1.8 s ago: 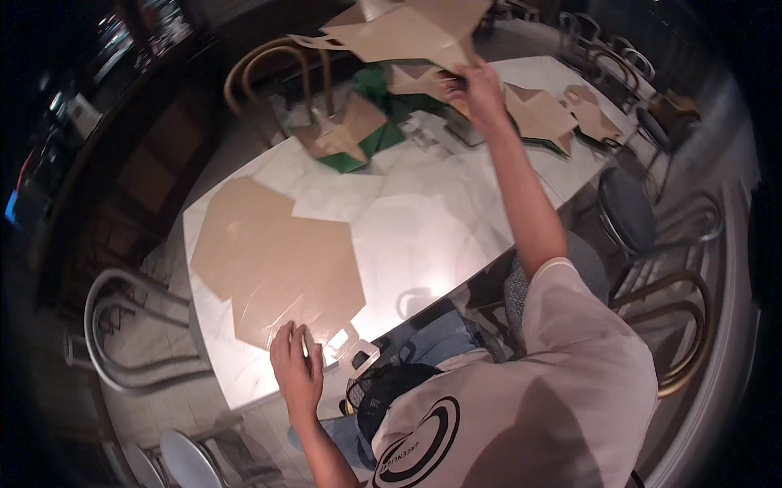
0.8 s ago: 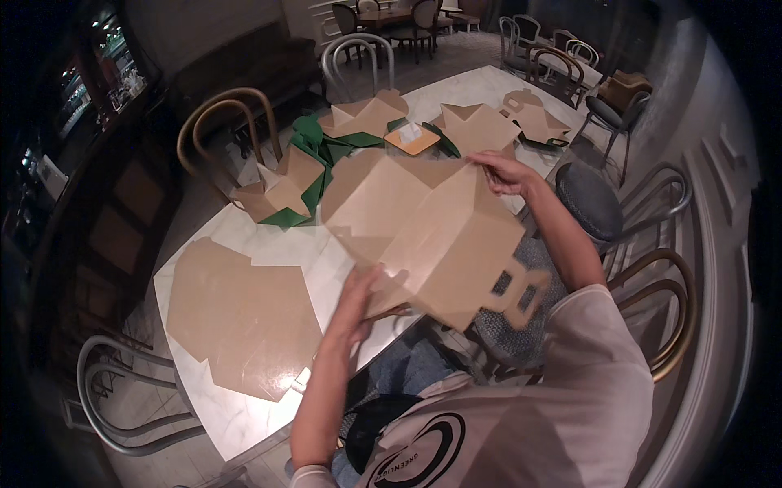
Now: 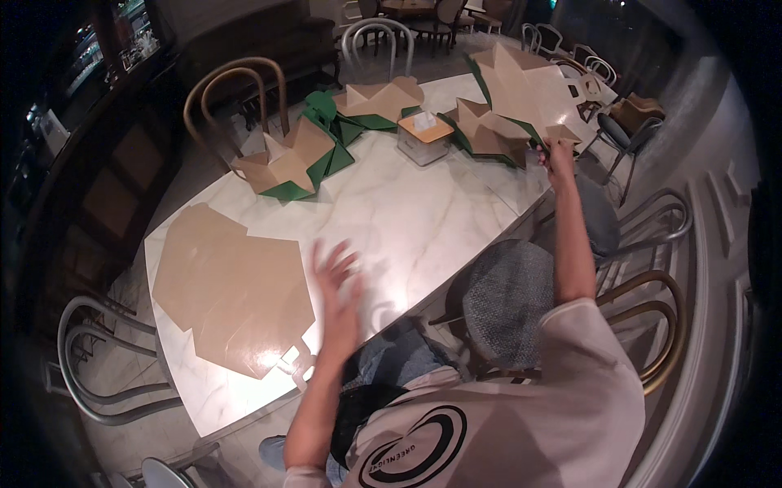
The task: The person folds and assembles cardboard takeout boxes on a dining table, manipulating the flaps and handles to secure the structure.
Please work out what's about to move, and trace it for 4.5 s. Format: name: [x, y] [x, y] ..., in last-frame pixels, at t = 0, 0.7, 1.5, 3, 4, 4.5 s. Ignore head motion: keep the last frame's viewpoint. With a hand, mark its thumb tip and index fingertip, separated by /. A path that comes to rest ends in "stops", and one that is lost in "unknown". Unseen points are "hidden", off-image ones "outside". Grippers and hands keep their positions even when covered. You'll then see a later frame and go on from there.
left hand: [358, 273]/[317, 240] [119, 487]/[109, 453] unknown
right hand: [543, 136]/[539, 137] [252, 333]/[232, 310] [253, 347]/[230, 330] [51, 343]/[48, 340] unknown

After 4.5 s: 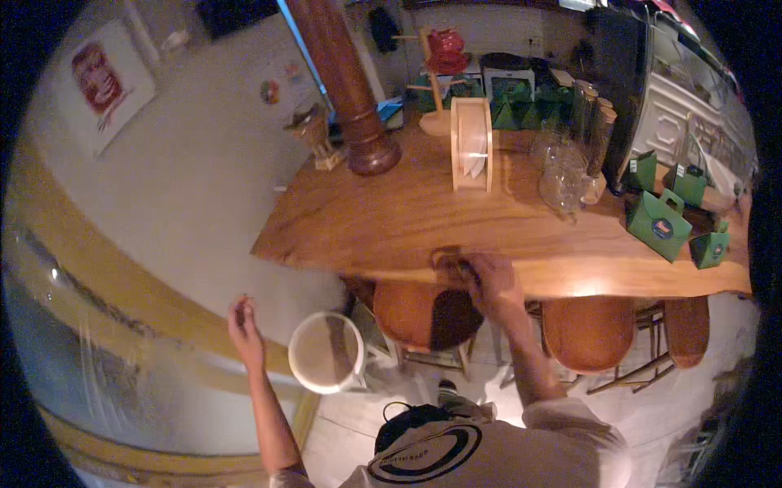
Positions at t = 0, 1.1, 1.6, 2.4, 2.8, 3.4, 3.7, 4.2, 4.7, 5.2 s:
left hand: [248, 310]/[247, 302] [350, 247]/[337, 229] [500, 392]/[504, 385] [604, 454]/[604, 450] [651, 455]/[651, 452] [708, 414]/[711, 407] unknown
right hand: [466, 274]/[463, 255] [479, 365]/[490, 348] outside outside outside unknown

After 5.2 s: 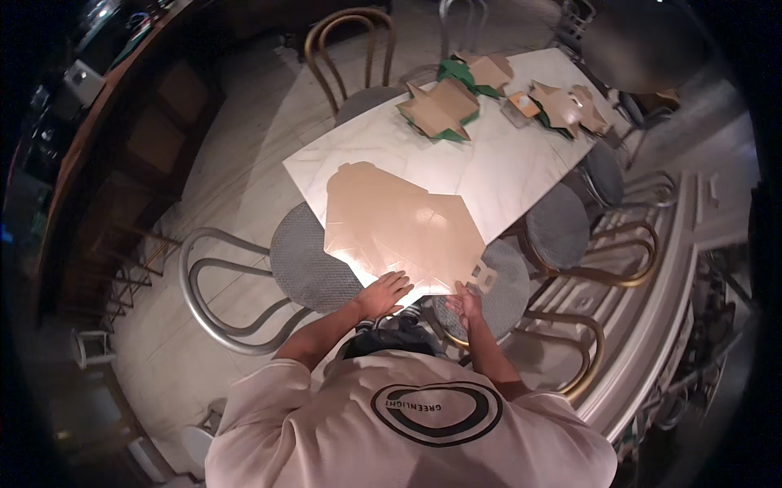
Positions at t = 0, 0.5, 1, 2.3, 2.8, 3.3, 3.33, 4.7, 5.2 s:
brown and green cardboard box blank with handle: [401, 229] [427, 199] [343, 239] [419, 226] [400, 226] [401, 232] [401, 231] [405, 221] [425, 222]
flat brown cardboard box blanks: [398, 232] [353, 191] stops
left hand: [402, 307]/[412, 284] [376, 265]/[384, 236] [282, 259]/[280, 251] [417, 271]/[412, 267] [430, 242]/[411, 231] [421, 272]/[399, 260] [421, 274]/[400, 262] [418, 270]/[414, 263] [435, 274]/[419, 265]
right hand: [457, 282]/[454, 285] [454, 206]/[443, 206] [416, 197]/[424, 168] [450, 225]/[439, 220] [432, 221]/[414, 206] [442, 218]/[433, 212] [444, 216]/[436, 212] [442, 235]/[436, 234] [454, 177]/[448, 177]

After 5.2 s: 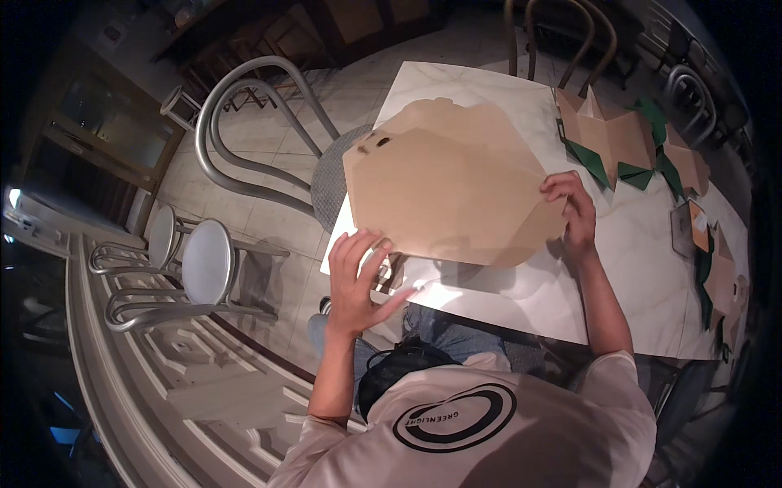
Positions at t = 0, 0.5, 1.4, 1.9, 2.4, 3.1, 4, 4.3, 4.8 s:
brown and green cardboard box blank with handle: [450, 195] [435, 200] [424, 186] [425, 182] [426, 179] [417, 207] [428, 217] [429, 226] [425, 210]
left hand: [411, 284]/[397, 246] [409, 263]/[419, 246] [390, 232]/[386, 215] [358, 268]/[345, 241] [419, 304]/[428, 272] [440, 316]/[440, 302] [407, 323]/[410, 277] [395, 318]/[404, 291] [398, 284]/[396, 267]
right hand: [556, 205]/[548, 200] [503, 253]/[500, 223] [473, 207]/[474, 202] [527, 187]/[521, 186] [495, 120]/[491, 107] [472, 322]/[462, 294] [501, 319]/[485, 266] [500, 304]/[480, 270] [496, 262]/[486, 230]

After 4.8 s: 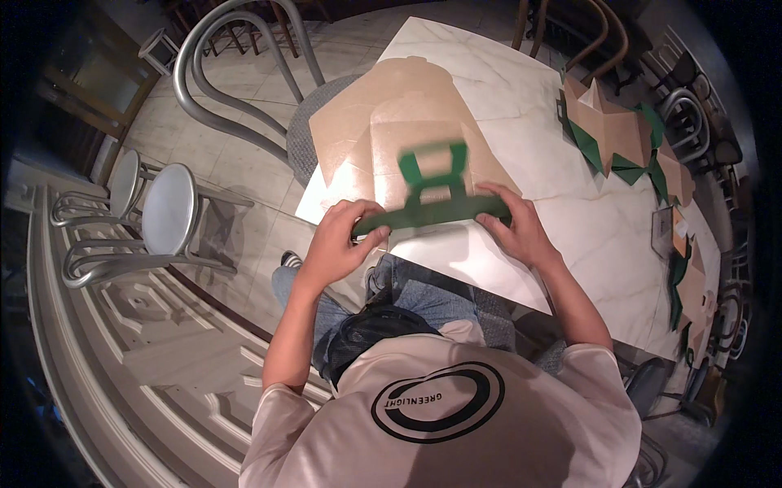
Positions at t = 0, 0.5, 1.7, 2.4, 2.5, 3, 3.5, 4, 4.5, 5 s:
brown and green cardboard box blank with handle: [418, 161] [421, 166] [414, 178] [477, 185] [517, 224] [503, 232] [504, 216] [508, 249] [533, 247] [528, 244]
left hand: [381, 236]/[379, 217] [371, 238]/[382, 217] [390, 228]/[382, 184] [379, 223]/[359, 182] [394, 206]/[376, 166] [419, 241]/[460, 224] [431, 274]/[439, 264] [410, 255]/[438, 236] [463, 295]/[479, 284] [501, 199]/[507, 152]
right hand: [485, 225]/[478, 192] [491, 229]/[478, 212] [585, 141]/[601, 119] [541, 255]/[539, 236] [571, 275]/[575, 256] [507, 318]/[521, 289] [506, 311]/[515, 293] [568, 302]/[564, 293] [528, 316]/[529, 302] [530, 305]/[535, 295]

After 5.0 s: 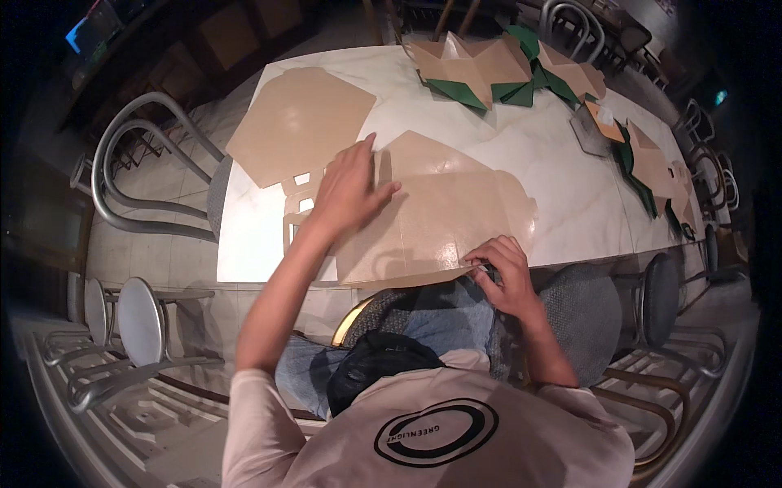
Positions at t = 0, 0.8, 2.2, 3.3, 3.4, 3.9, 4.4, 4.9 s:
brown and green cardboard box blank with handle: [437, 213] [413, 191] [372, 175] [383, 187] [362, 185] [332, 185] [312, 157] [323, 168]
left hand: [393, 186]/[377, 140] [338, 166]/[344, 163] [338, 293]/[338, 275] [277, 238]/[270, 215] [256, 222]/[253, 198] [345, 311]/[346, 291] [300, 268]/[306, 248] [316, 279]/[319, 269]
right hand: [473, 271]/[472, 260] [536, 226]/[550, 194] [471, 170]/[484, 138] [476, 173]/[488, 143] [454, 167]/[460, 139] [420, 177]/[416, 144] [403, 128]/[404, 97] [362, 271]/[335, 226]

